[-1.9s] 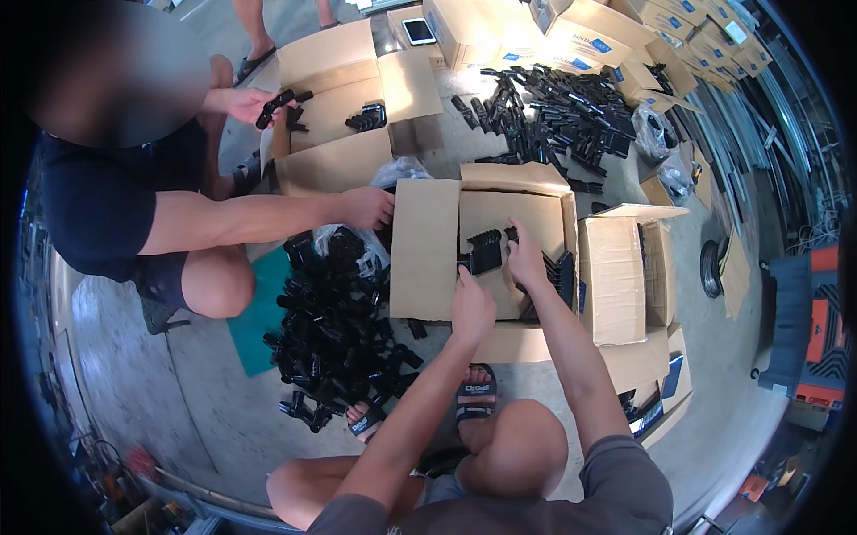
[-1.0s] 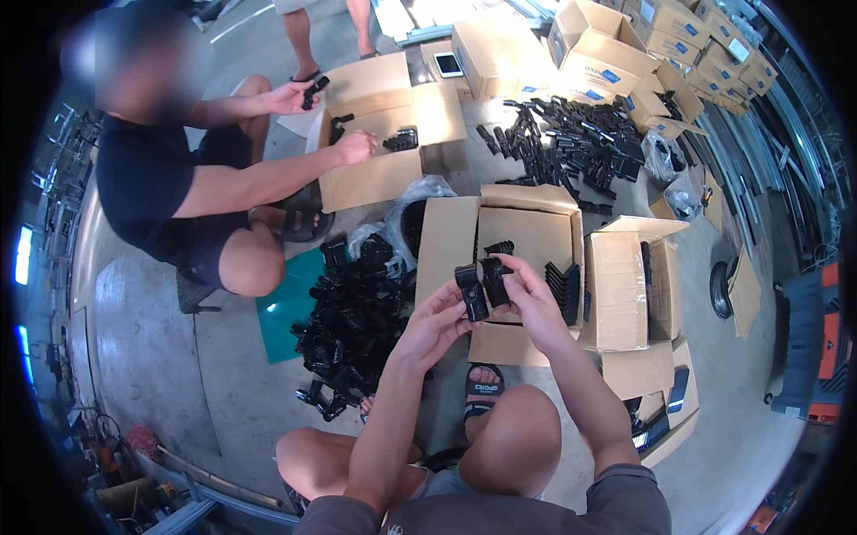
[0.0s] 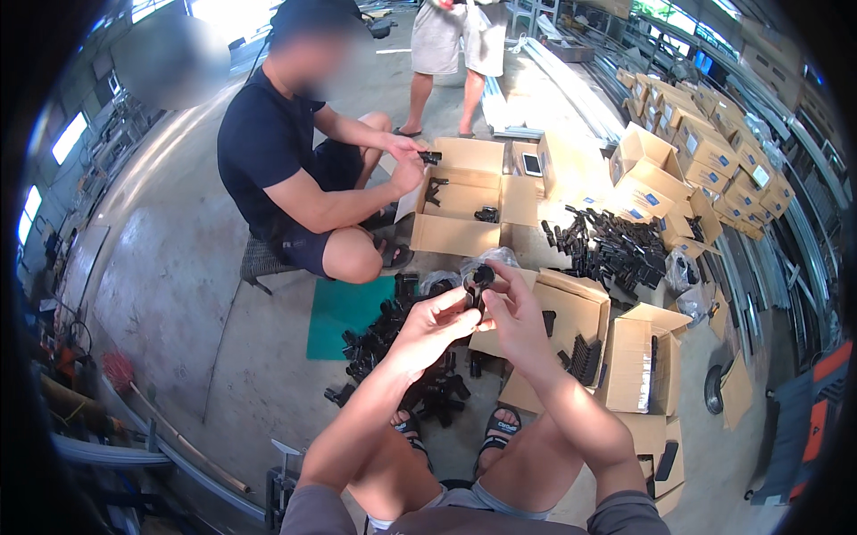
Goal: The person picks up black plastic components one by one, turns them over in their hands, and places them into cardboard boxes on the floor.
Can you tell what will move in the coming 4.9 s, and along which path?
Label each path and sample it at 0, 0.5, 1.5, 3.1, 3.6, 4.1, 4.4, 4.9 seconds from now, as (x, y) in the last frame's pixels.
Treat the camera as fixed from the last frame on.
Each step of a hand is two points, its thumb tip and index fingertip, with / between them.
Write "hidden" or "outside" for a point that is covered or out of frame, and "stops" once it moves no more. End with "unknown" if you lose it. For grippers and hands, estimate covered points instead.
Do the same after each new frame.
black clamp half: (474, 289) (450, 313) (469, 326) (472, 356) stops
black clamp half: (485, 285) (458, 307) (476, 324) (478, 354) (487, 352) (481, 354) stops
left hand: (479, 313)/(488, 288) (460, 334)/(460, 310) (469, 358)/(472, 329) (469, 367)/(468, 334) stops
right hand: (486, 296)/(486, 267) (467, 320)/(470, 285) (473, 342)/(477, 312) (474, 368)/(480, 327) stops

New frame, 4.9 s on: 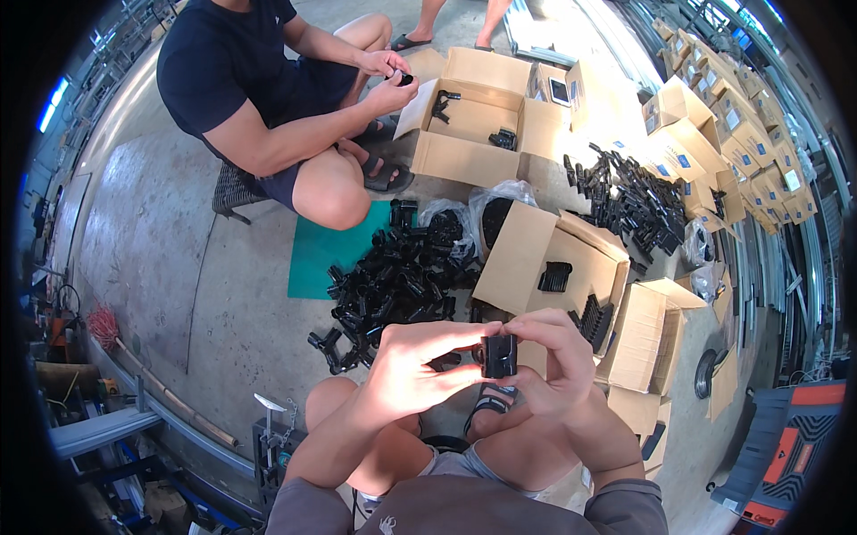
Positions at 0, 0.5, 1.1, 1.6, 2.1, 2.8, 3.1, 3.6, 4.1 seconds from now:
black clamp half: (497, 356) (493, 355) (489, 356) (406, 328) (385, 296) (432, 309) (453, 329) (466, 317) (469, 321)
black clamp half: (505, 356) (501, 354) (497, 356) (413, 325) (390, 292) (439, 304) (459, 324) (474, 314) (476, 321)
left hand: (486, 368)/(493, 324) (476, 367)/(485, 322) (471, 371)/(483, 324) (418, 348)/(417, 321) (397, 305)/(377, 274) (454, 331)/(419, 267) (473, 354)/(437, 283) (486, 346)/(457, 284) (481, 340)/(463, 286)
right hand: (497, 372)/(516, 325) (494, 370)/(508, 325) (490, 373)/(506, 325) (503, 220)/(504, 217) (507, 228)/(505, 225) (468, 291)/(473, 286) (491, 320)/(498, 316) (491, 315)/(490, 309) (495, 314)/(492, 307)

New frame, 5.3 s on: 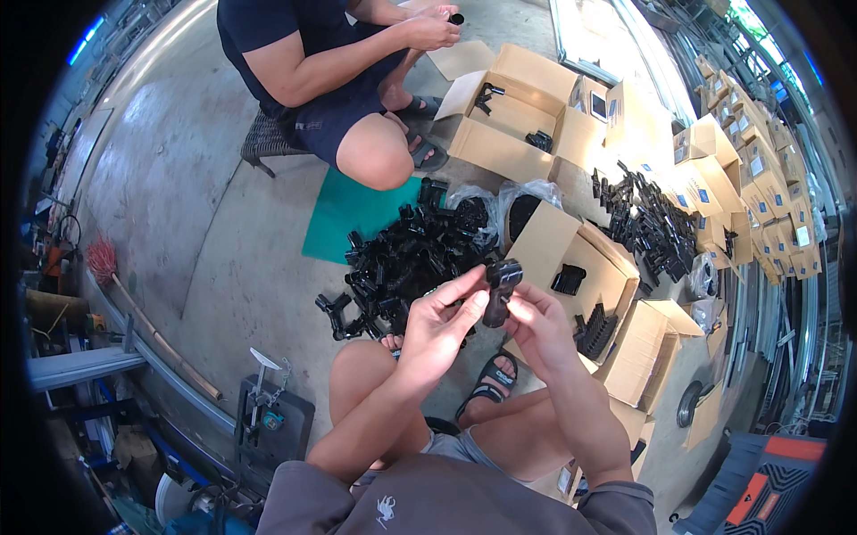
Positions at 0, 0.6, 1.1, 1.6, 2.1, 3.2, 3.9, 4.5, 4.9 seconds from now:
black clamp half: (498, 292) (400, 278) (382, 270) (389, 257) (431, 255) (489, 273) (499, 269) (496, 275) (501, 279)
black clamp half: (505, 290) (404, 279) (385, 270) (392, 257) (438, 252) (496, 272) (506, 268) (504, 275) (508, 278)
small black bolt: hidden hidden hidden hidden (465, 262) (505, 291) (511, 295) stops
left hand: (483, 297)/(480, 269) (385, 283)/(406, 270) (365, 271)/(381, 262) (366, 257)/(389, 249) (420, 271)/(423, 247) (487, 301)/(475, 261) (495, 304)/(479, 265) (491, 308)/(477, 269) (494, 310)/(483, 272)
right hand: (513, 298)/(502, 286) (437, 247)/(436, 237) (473, 229)/(473, 227) (473, 225)/(474, 221) (475, 264)/(471, 255) (514, 301)/(516, 289) (516, 304)/(519, 291) (506, 307)/(517, 294) (511, 308)/(519, 304)

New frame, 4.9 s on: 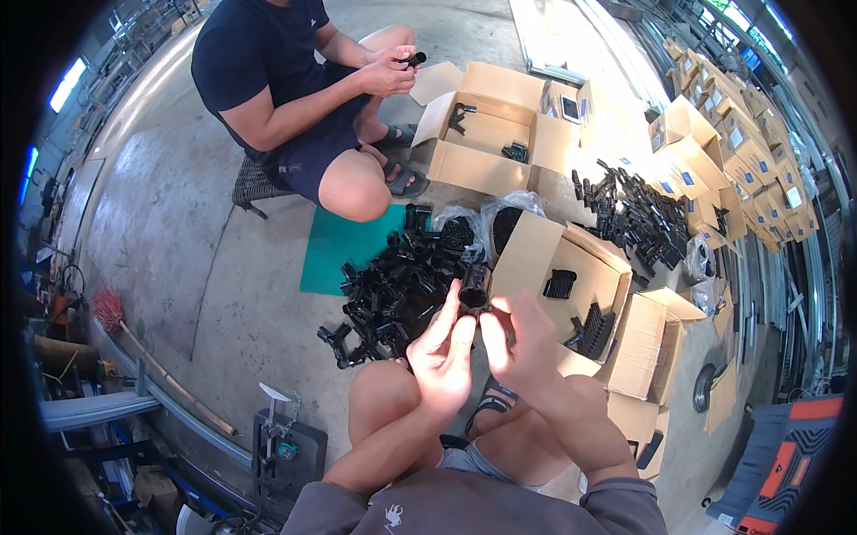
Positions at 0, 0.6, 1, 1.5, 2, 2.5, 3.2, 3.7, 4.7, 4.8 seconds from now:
black clamp half: (473, 290) (476, 293) (487, 313) (488, 316) (482, 317) hidden hidden hidden hidden hidden
black clamp half: (479, 289) (483, 290) (495, 309) (496, 313) (492, 315) hidden hidden hidden hidden hidden
black clamp half: hidden hidden hidden hidden hidden (591, 325) (569, 325) (550, 280) (530, 309) (520, 314)
left hand: (469, 320)/(455, 286) (466, 311)/(468, 280) (488, 346)/(490, 306) (492, 349)/(491, 309) (485, 345)/(484, 310) (471, 343)/(462, 325) (469, 368)/(466, 360) (489, 362)/(484, 355) (516, 334)/(512, 326) (528, 326)/(529, 324)
right hand: (485, 316)/(493, 312) (496, 299)/(510, 273) (500, 321)/(499, 287) (500, 330)/(499, 293) (495, 326)/(495, 292) (635, 262)/(621, 252) (569, 331)/(577, 328) (552, 289)/(556, 289) (538, 321)/(542, 319) (532, 327)/(536, 323)

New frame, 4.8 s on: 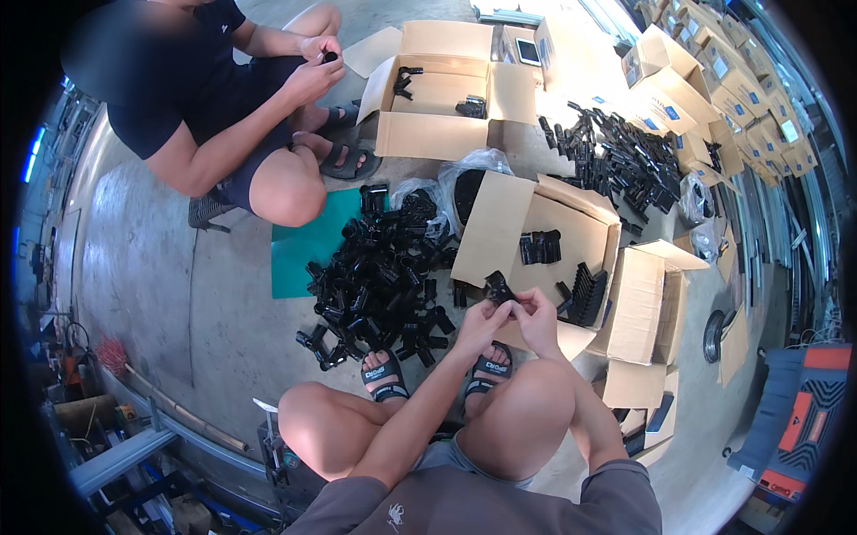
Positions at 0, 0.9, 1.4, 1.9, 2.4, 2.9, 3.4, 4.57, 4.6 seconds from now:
black clamp half: (498, 288) (474, 272) (484, 285) (485, 284) (487, 291) (450, 280) (438, 282) (428, 263) (429, 263)
black clamp half: (502, 288) (492, 272) (485, 279) (487, 281) (487, 288) (449, 276) (434, 276) (424, 261) (426, 261)
left hand: (505, 303)/(508, 299) (480, 291)/(481, 279) (489, 309)/(483, 278) (492, 309)/(484, 278) (488, 308)/(479, 279) (449, 280)/(450, 273) (428, 280)/(432, 273) (442, 287)/(430, 256) (445, 288)/(432, 257)
right hand: (512, 302)/(516, 298) (492, 290)/(492, 257) (487, 299)/(484, 266) (489, 301)/(484, 267) (490, 304)/(482, 273) (495, 210)/(493, 202) (481, 210)/(475, 206) (440, 269)/(439, 262) (445, 272)/(446, 264)

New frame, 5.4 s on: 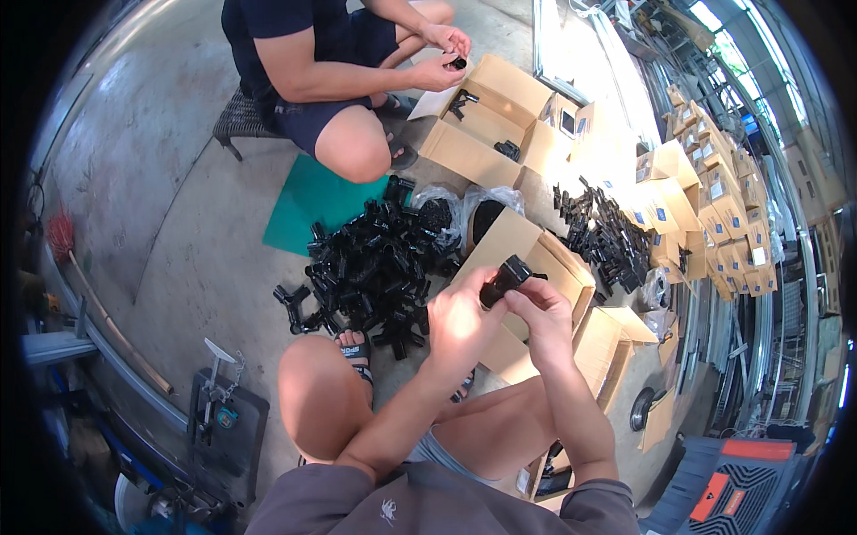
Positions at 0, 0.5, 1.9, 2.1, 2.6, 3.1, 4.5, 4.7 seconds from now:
black clamp half: (505, 280) (472, 282) (441, 264) (467, 276) (493, 301) (517, 314) (486, 295) (499, 293)
black clamp half: (510, 280) (477, 281) (448, 263) (473, 275) (501, 301) (523, 316) (493, 296) (506, 293)
small black bolt: hidden hidden (466, 250) (482, 273) (507, 315) (517, 315) (506, 311) (509, 313)
left hand: (508, 302)/(491, 271) (463, 282)/(480, 284) (431, 269)/(437, 263) (455, 286)/(464, 276) (479, 327)/(483, 302) (515, 327)/(522, 310) (476, 319)/(476, 291) (489, 320)/(485, 290)
right hand: (512, 295)/(513, 284) (482, 286)/(477, 282) (478, 255)/(473, 248) (491, 281)/(489, 270) (511, 328)/(518, 321) (521, 330)/(526, 315) (510, 322)/(519, 307) (510, 323)/(519, 311)

